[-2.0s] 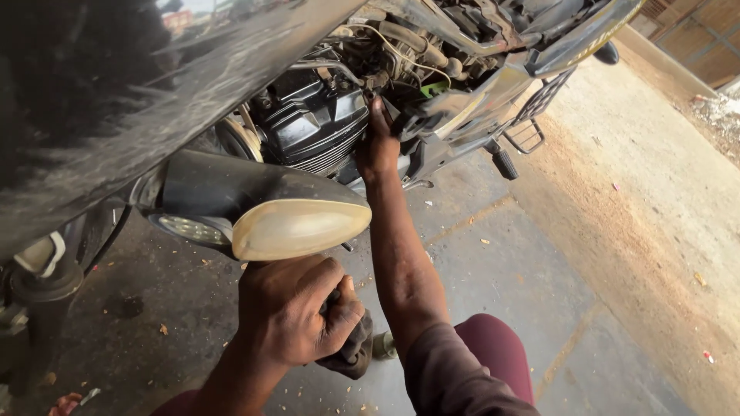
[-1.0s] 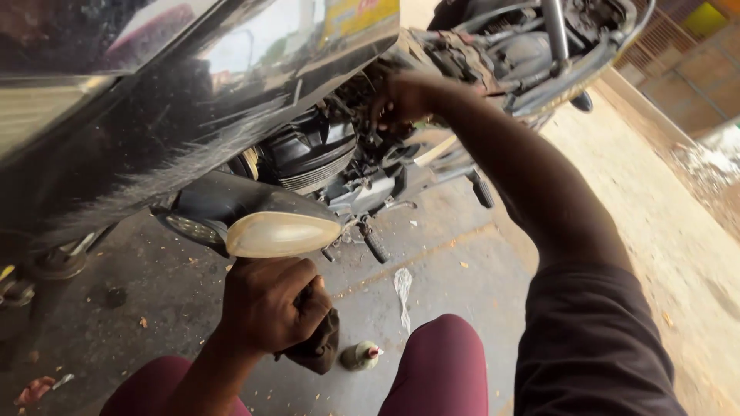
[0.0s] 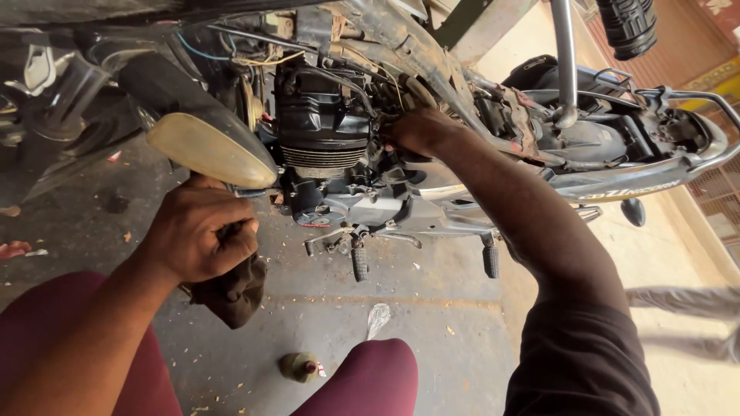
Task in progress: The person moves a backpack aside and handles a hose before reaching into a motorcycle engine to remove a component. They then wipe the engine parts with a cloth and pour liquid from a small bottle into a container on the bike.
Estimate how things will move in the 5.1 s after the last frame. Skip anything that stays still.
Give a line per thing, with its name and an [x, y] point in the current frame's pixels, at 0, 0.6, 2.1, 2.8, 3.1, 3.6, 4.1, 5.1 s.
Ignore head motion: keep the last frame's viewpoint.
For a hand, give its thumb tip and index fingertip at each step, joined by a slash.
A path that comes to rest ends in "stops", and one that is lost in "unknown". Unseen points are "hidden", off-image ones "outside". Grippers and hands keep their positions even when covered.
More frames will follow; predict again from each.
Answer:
dark cloth rag: [231, 291] [233, 288] [226, 287] [224, 286] [225, 286] [238, 406] [224, 355] [224, 355]
left hand: [254, 229]/[246, 226] [256, 229]/[246, 224] [261, 233]/[247, 230] [258, 229]/[244, 229] [256, 230]/[242, 227] [276, 356]/[268, 353] [365, 194]/[365, 181] [412, 126]/[420, 125]
right hand: [386, 140]/[386, 145] [390, 136]/[379, 125] [418, 160]/[422, 138] [412, 159]/[420, 138] [414, 137]/[422, 124] [417, 131]/[425, 125] [409, 139]/[420, 131] [410, 318]/[412, 318]

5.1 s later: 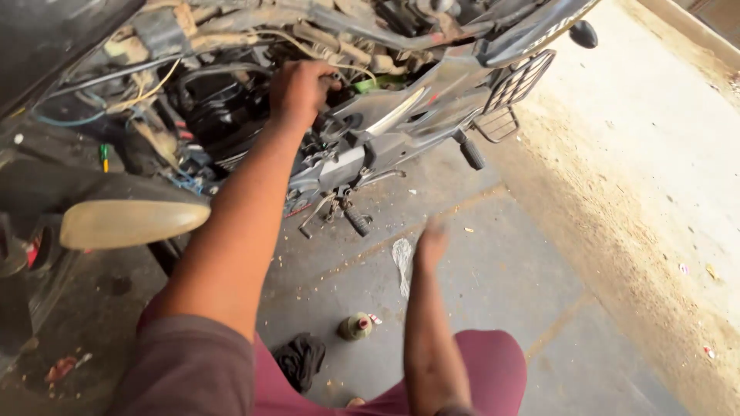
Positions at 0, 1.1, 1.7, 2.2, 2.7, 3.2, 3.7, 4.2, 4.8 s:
small greenish bottle with red nozzle: [356, 326] [436, 104] [406, 56] [381, 30] [362, 9] [361, 19] stops
right hand: [425, 243]/[427, 242] [470, 106]/[442, 96] [413, 56]/[468, 62] [376, 40]/[458, 9] [361, 13]/outside [369, 12]/outside [372, 10]/outside [373, 7]/outside [372, 10]/outside

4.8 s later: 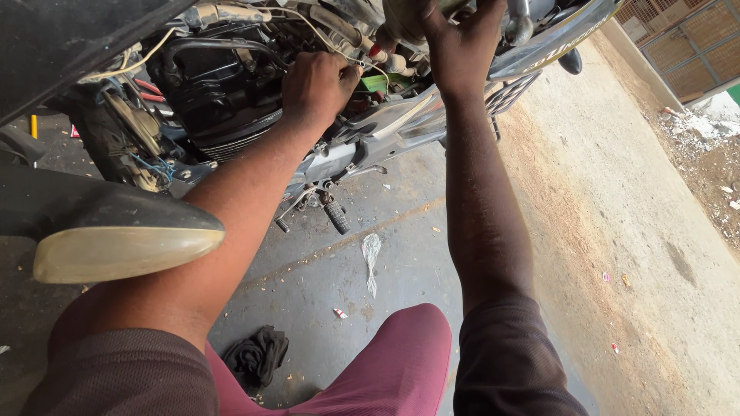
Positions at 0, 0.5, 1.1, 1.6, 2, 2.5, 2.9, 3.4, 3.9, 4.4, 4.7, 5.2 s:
small greenish bottle with red nozzle: [416, 16] [415, 14] [414, 12] [411, 14] [411, 12] [409, 13] [423, 8] [417, 5] outside outside stops
left hand: [359, 70]/[347, 72] [360, 70]/[347, 71] [361, 68]/[348, 70] [361, 68]/[349, 68] [364, 66]/[350, 67] [367, 66]/[351, 70] [364, 65]/[348, 68] [362, 66]/[342, 68] [363, 54]/[346, 58] [357, 56]/[342, 58] [354, 57]/[339, 57] [351, 57]/[336, 57]
right hand: [421, 6]/outside [418, 4]/outside [416, 6]/outside [414, 4]/outside [418, 4]/outside [415, 5]/outside [414, 1]/outside [406, 13]/outside outside outside stops

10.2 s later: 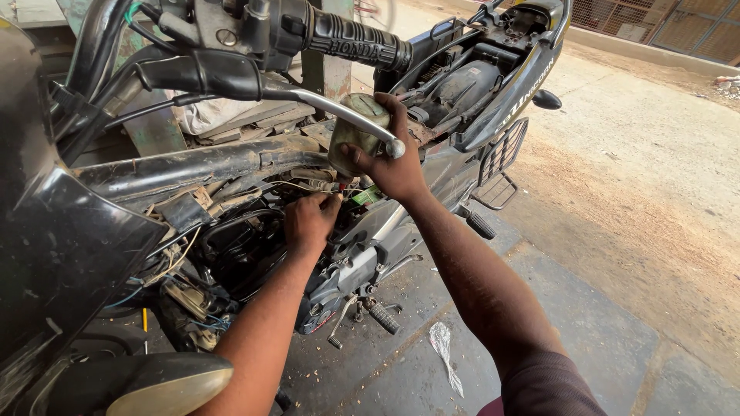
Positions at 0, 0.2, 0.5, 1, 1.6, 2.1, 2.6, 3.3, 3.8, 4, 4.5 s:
small greenish bottle with red nozzle: [357, 134] [356, 135] [358, 135] [358, 134] [357, 132] [357, 130] [352, 129] [351, 129] [357, 129] [369, 133] [410, 161]
right hand: [343, 150]/[380, 96] [344, 151]/[380, 97] [345, 154]/[379, 96] [345, 154]/[377, 96] [345, 152]/[379, 93] [343, 151]/[378, 90] [341, 148]/[374, 87] [339, 150]/[373, 87] [345, 149]/[380, 89] [355, 147]/[396, 97] [410, 157]/[440, 143]

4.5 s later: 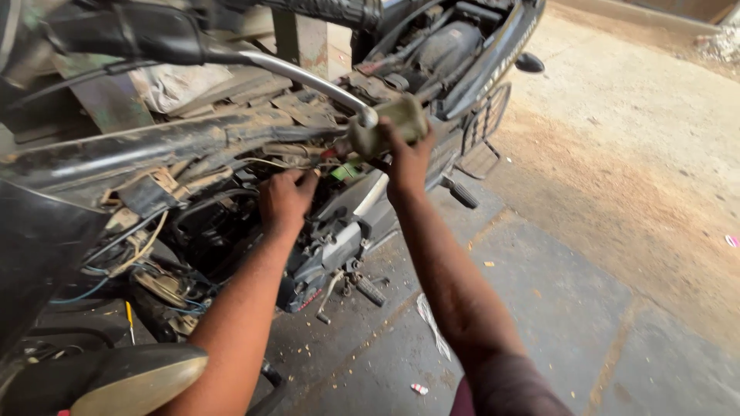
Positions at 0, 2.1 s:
small greenish bottle with red nozzle: [385, 128] [407, 395]
right hand: [386, 125]/[418, 109] outside/[347, 412]

